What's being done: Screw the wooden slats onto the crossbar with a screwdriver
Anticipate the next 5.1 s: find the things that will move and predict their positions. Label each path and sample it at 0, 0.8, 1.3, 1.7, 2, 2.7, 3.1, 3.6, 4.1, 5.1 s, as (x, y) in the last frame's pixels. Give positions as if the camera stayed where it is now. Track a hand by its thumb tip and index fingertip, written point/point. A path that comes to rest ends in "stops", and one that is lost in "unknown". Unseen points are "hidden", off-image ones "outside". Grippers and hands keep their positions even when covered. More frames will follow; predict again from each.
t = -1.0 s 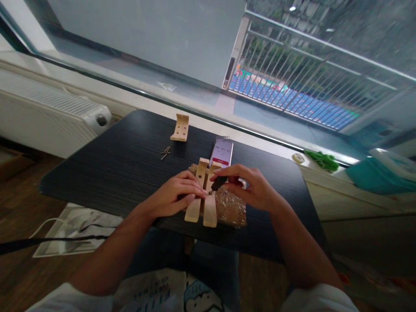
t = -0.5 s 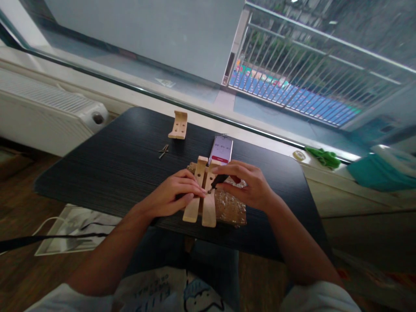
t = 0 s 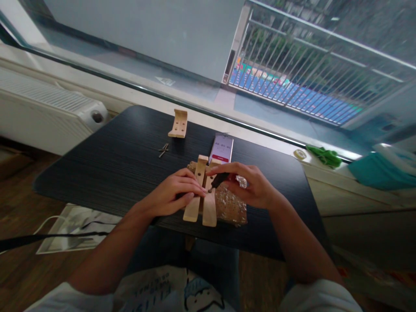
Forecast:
black-handled screwdriver: (217, 181) (217, 178) (217, 180) (218, 180) (217, 179) (248, 167) (251, 162) stops
left hand: (196, 194)/(208, 197) (197, 194)/(207, 197) (198, 194)/(208, 196) (199, 194)/(208, 197) (199, 195)/(208, 197) (198, 194)/(208, 197) (196, 193)/(208, 198) (186, 181)/(185, 195) (182, 169)/(179, 170) (168, 120)/(166, 120)
right hand: (223, 182)/(210, 173) (215, 184)/(205, 171) (224, 179)/(207, 170) (219, 184)/(209, 173) (216, 184)/(207, 170) (253, 168)/(254, 160) (263, 161)/(262, 155) (263, 161)/(263, 155) (265, 161)/(265, 155) (261, 160)/(262, 155)

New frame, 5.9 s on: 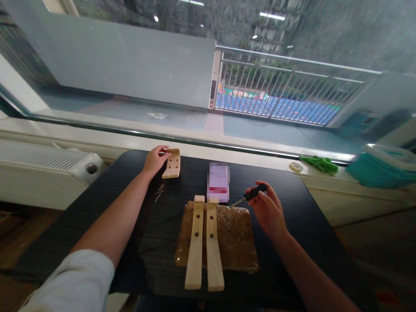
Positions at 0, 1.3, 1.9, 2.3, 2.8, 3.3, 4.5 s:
black-handled screwdriver: (248, 196) (251, 200) (256, 197) (263, 197) (272, 216) (273, 245) (254, 275)
curved wooden slat: (169, 164) (166, 163) (191, 166) (230, 218) (244, 237) (239, 232) (232, 241)
left hand: (170, 154)/(169, 148) (164, 146)/(163, 144) (187, 141)/(186, 137) (221, 165)/(219, 161) (233, 180)/(233, 179) (230, 186)/(231, 183) (229, 200)/(229, 199)
right hand: (258, 191)/(258, 184) (258, 190)/(257, 188) (262, 190)/(259, 187) (269, 189)/(266, 186) (273, 211)/(270, 206) (269, 282)/(264, 251) (241, 276)/(233, 262)

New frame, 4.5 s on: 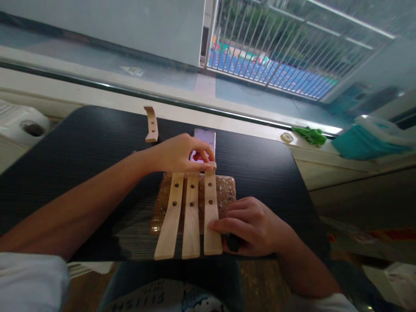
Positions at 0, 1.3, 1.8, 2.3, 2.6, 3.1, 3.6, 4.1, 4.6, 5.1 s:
right hand: (218, 243)/(212, 230) (210, 273)/(216, 237) (211, 268)/(216, 233) (211, 266)/(216, 232) (212, 265)/(217, 233) (211, 271)/(217, 233) (209, 267)/(216, 233) (211, 268)/(215, 233) (217, 265)/(216, 232) (216, 266)/(216, 230)

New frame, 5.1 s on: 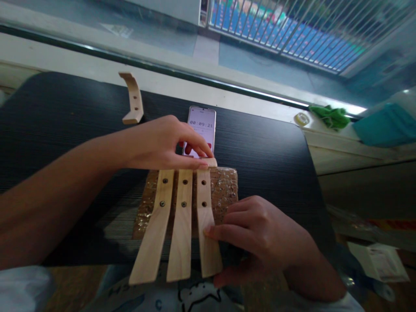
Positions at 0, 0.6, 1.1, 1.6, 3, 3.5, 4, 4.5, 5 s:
left hand: (209, 164)/(210, 161) (206, 163)/(210, 160) (207, 165)/(210, 160) (208, 165)/(210, 160) (203, 155)/(211, 160) (203, 158)/(211, 161) (203, 162)/(211, 161) (205, 161)/(211, 159) (207, 161)/(210, 160)

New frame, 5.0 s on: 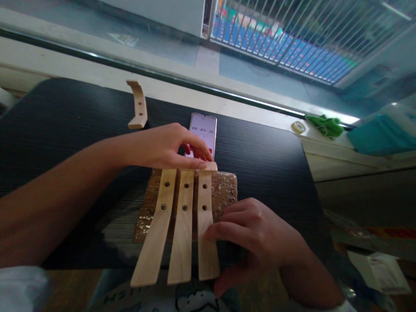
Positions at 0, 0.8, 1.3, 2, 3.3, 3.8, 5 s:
black-handled screwdriver: hidden hidden (274, 197) (261, 181) (263, 179) (265, 191) (226, 203)
metal screw: hidden hidden hidden hidden (111, 140) (103, 127) (107, 145)
left hand: (208, 166)/(211, 165) (207, 162)/(211, 163) (192, 123)/(186, 121) (88, 124)/(95, 125) (109, 136)/(110, 132) (96, 126)/(102, 121) (114, 139)/(105, 140)
right hand: (210, 297)/(208, 242) (213, 305)/(213, 241) (263, 196)/(250, 199) (292, 155)/(266, 167) (297, 153)/(268, 166) (280, 188)/(257, 183) (208, 206)/(201, 196)

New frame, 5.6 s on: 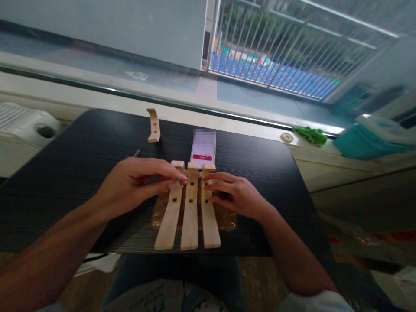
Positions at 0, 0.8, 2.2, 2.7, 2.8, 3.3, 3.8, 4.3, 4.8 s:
black-handled screwdriver: (226, 196) (244, 183) (255, 171) (243, 162) (237, 160) (219, 162) (217, 163) (215, 168) (216, 166)
metal screw: (180, 180) (206, 182) stops
left hand: (177, 183)/(184, 182) (207, 183)/(209, 184) stops
right hand: (210, 199)/(204, 192) (227, 180)/(224, 181) (276, 155)/(262, 164) (245, 163)/(252, 143) (236, 161)/(238, 138) (218, 166)/(211, 140) (220, 165)/(204, 142) (223, 169)/(208, 157) (224, 163)/(210, 148)

